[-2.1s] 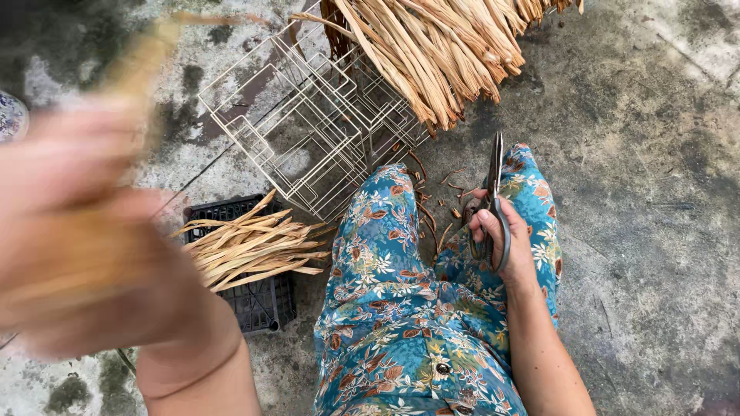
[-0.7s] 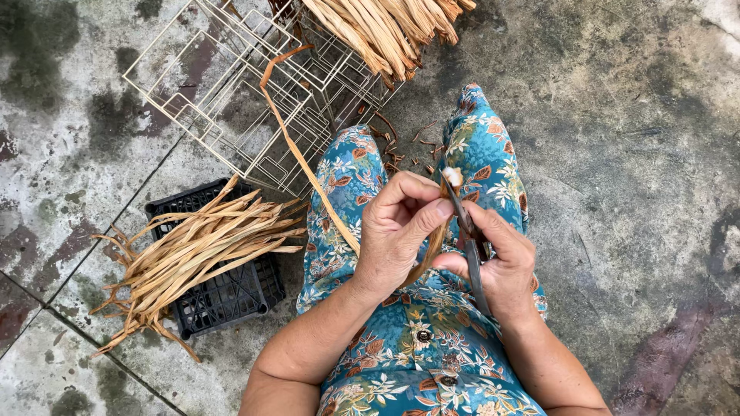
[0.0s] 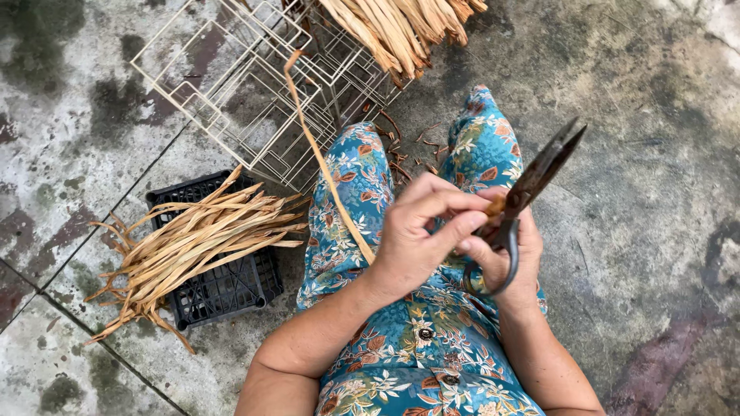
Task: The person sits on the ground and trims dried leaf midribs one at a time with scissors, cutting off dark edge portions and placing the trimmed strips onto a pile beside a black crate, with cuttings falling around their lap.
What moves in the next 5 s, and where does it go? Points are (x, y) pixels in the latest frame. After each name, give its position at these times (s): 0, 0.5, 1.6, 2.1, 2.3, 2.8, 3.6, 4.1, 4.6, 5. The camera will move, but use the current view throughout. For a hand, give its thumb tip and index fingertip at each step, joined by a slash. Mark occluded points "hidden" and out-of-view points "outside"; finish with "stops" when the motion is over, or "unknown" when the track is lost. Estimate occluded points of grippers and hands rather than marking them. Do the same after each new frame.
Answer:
black-handled metal scissors: (512, 208) (625, 209) (490, 207) (521, 197) (532, 192) (554, 177) (533, 166) (514, 170) (509, 172) (505, 171)
dried tan leaf strip: (362, 245) (397, 280) (344, 299) (362, 291) (357, 293) (266, 248) (86, 285) hidden hidden hidden
left hand: (478, 218)/(477, 204) (335, 141)/(294, 129) (398, 197)/(416, 189) (380, 176)/(371, 140) (420, 215)/(409, 171) (249, 193)/(256, 197) (197, 202)/(169, 182) (352, 66)/(356, 48) (337, 42)/(342, 27) (337, 49)/(355, 26)
right hand: (467, 232)/(491, 198) (591, 227)/(601, 198) (487, 247)/(468, 202) (499, 218)/(499, 198) (501, 208)/(512, 183) (529, 187)/(535, 168) (513, 173)/(516, 162) (492, 175)/(495, 162) (489, 178)/(492, 165) (483, 177)/(487, 164)

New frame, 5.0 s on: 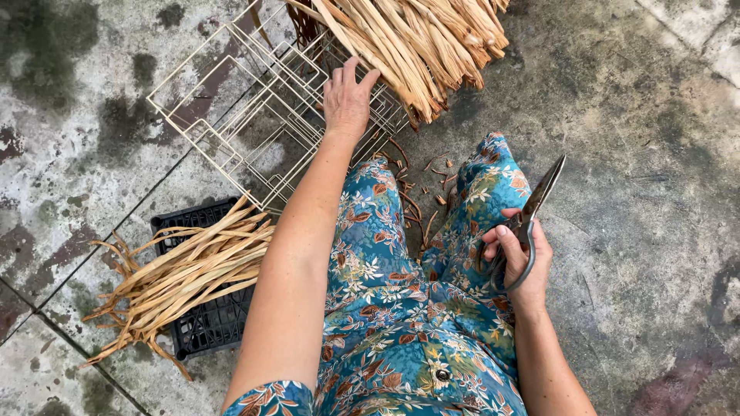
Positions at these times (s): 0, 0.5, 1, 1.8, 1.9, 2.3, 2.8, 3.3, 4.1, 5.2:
black-handled metal scissors: (523, 222) (521, 220) (518, 218) (511, 223) (528, 236) (534, 273) (541, 287) (486, 292) (502, 283) (493, 253)
dried tan leaf strip: (330, 23) (320, 19) (329, 19) (269, 415) (337, 336) (364, 378) (357, 353) (356, 354) (345, 358) (377, 350)
left hand: (359, 89)/(378, 69) (375, 91)/(378, 78) (395, 49)/(392, 41) (434, 338)/(444, 307) (444, 311)/(445, 300) (463, 316)/(463, 293) (449, 281)/(451, 274) (452, 279)/(454, 267) (472, 288)/(477, 268) (368, 220)/(367, 214)
right hand: (501, 226)/(505, 213) (500, 224)/(504, 210) (495, 222)/(499, 207) (489, 237)/(495, 210) (495, 257)/(507, 220) (485, 294)/(510, 251) (493, 326)/(518, 260) (452, 338)/(482, 266) (470, 302)/(485, 262) (477, 291)/(490, 240)

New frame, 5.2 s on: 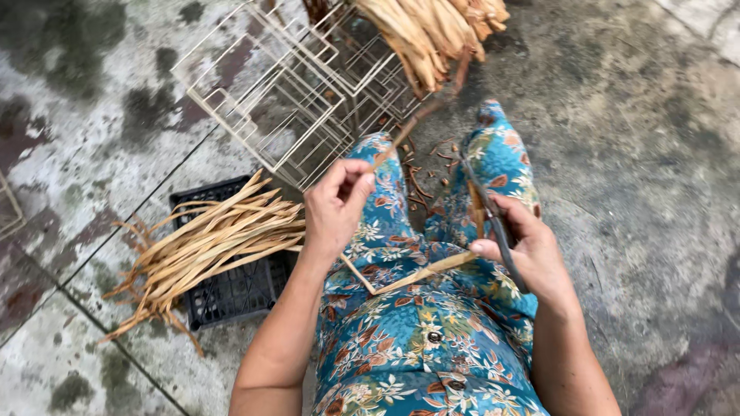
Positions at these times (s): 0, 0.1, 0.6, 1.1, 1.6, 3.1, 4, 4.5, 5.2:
black-handled metal scissors: (490, 210) (496, 213) (503, 220) (523, 213) (568, 195) (505, 178) (501, 216) (475, 231) (499, 225)
dried tan leaf strip: (372, 291) (375, 292) (379, 288) (351, 260) (242, 174) hidden hidden hidden hidden
dried tan leaf strip: hidden hidden hidden hidden hidden (336, 7) (333, 205) (330, 215) (333, 218)
left hand: (366, 177)/(365, 171) (387, 189)/(386, 181) (403, 202)/(402, 197) (435, 233)/(430, 197) (249, 203)/(256, 207) (397, 55)/(408, 45) (439, 208)/(445, 190) (448, 213)/(446, 202) (462, 212)/(465, 203)
right hand: (474, 247)/(487, 199) (475, 249)/(489, 200) (482, 247)/(492, 210) (491, 227)/(499, 205) (548, 211)/(548, 194) (496, 195)/(486, 175) (467, 254)/(492, 194) (439, 277)/(474, 209) (462, 250)/(482, 211)

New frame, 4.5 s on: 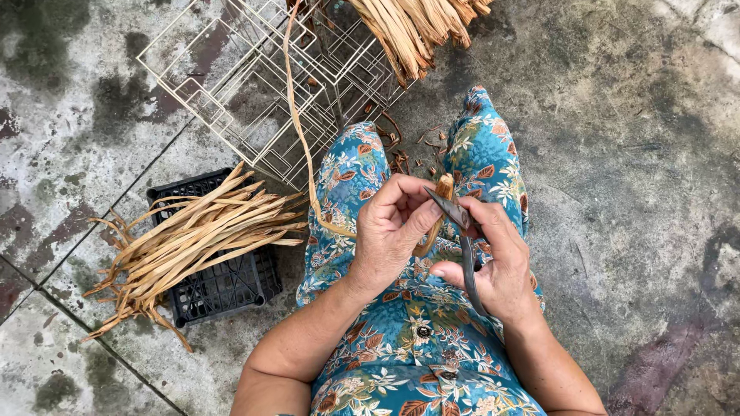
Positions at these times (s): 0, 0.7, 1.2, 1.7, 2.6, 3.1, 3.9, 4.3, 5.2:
black-handled metal scissors: (462, 224) (487, 216) (505, 202) (465, 224) (474, 198) (493, 185) (516, 175) (495, 164) (478, 148)
dried tan leaf strip: (317, 210) (320, 214) (328, 205) (303, 209) (345, 236) (311, 213) (105, 211) (114, 245) hidden
left hand: (436, 206)/(433, 195) (450, 205)/(452, 195) (311, 84)/(281, 67) (311, 86)/(291, 73) (367, 191)/(373, 173) (388, 206)/(375, 170) (94, 226)/(88, 225) (142, 230)/(125, 215) (395, 59)/(399, 54)
right hand: (428, 271)/(461, 201) (450, 242)/(470, 202) (480, 229)/(482, 199) (456, 247)/(450, 217) (470, 225)/(460, 193) (486, 191)/(478, 180) (514, 177)/(500, 172) (495, 168)/(484, 162) (489, 164)/(460, 150)

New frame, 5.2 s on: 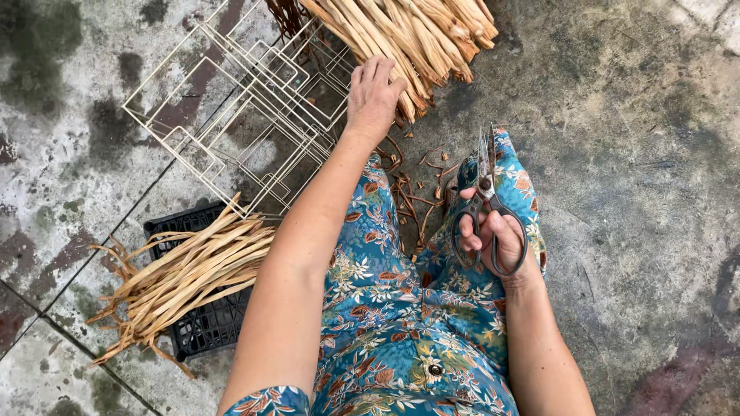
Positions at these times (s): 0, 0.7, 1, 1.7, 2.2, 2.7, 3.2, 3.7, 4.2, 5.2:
black-handled metal scissors: (486, 194) (480, 193) (480, 199) (465, 274) (469, 277) (474, 273) (560, 257) (639, 269) (518, 273) (517, 239)
dried tan leaf strip: (341, 32) (240, 46) (67, 219) (324, 270) (341, 272) (347, 281) (354, 248) (428, 324) (384, 317) (430, 323)
left hand: (397, 92)/(402, 87) (260, 131)/(247, 114) (176, 327)/(142, 330) (418, 253)/(422, 231) (445, 264)/(441, 252) (454, 267)/(449, 254) (428, 257)/(417, 232) (314, 172)/(270, 160) (292, 183)/(286, 165) (373, 249)/(367, 222)
right hand: (497, 215)/(467, 193) (485, 211)/(462, 189) (475, 215)/(464, 190) (430, 323)/(465, 249) (425, 324)/(473, 249) (445, 304)/(468, 258) (515, 274)/(535, 244) (618, 311)/(602, 275) (508, 312)/(504, 252) (498, 254)/(499, 230)

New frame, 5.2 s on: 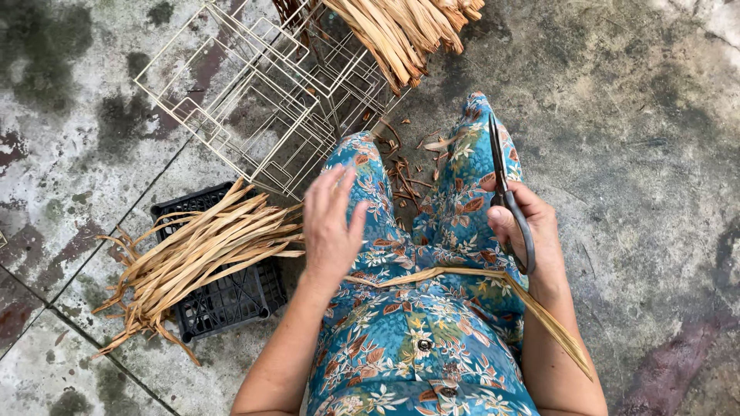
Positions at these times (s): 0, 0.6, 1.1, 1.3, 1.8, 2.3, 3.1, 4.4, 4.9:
black-handled metal scissors: (504, 194) (525, 180) (515, 175) (527, 171) (522, 161) (513, 169) (502, 166) (547, 181) (526, 182)
dried tan leaf strip: (422, 275) (448, 258) (403, 262) (385, 251) outside (122, 251) hidden hidden hidden
dried tan leaf strip: hidden hidden hidden hidden hidden hidden (322, 9) (341, 142) (346, 152)
left hand: (365, 207)/(358, 179) (434, 258)/(437, 253) (423, 275)/(427, 254) (404, 251)/(411, 244) outside/(3, 254) (235, 173)/(225, 156) (383, 60)/(383, 55) (435, 219)/(444, 199) (452, 250)/(443, 225)
right hand: (486, 209)/(487, 188) (522, 178)/(509, 174) (508, 175)/(502, 169) (522, 172)/(512, 169) (512, 166)/(508, 162) (498, 171)/(495, 161) (489, 173)/(486, 162) (472, 235)/(514, 163) (461, 238)/(490, 170)

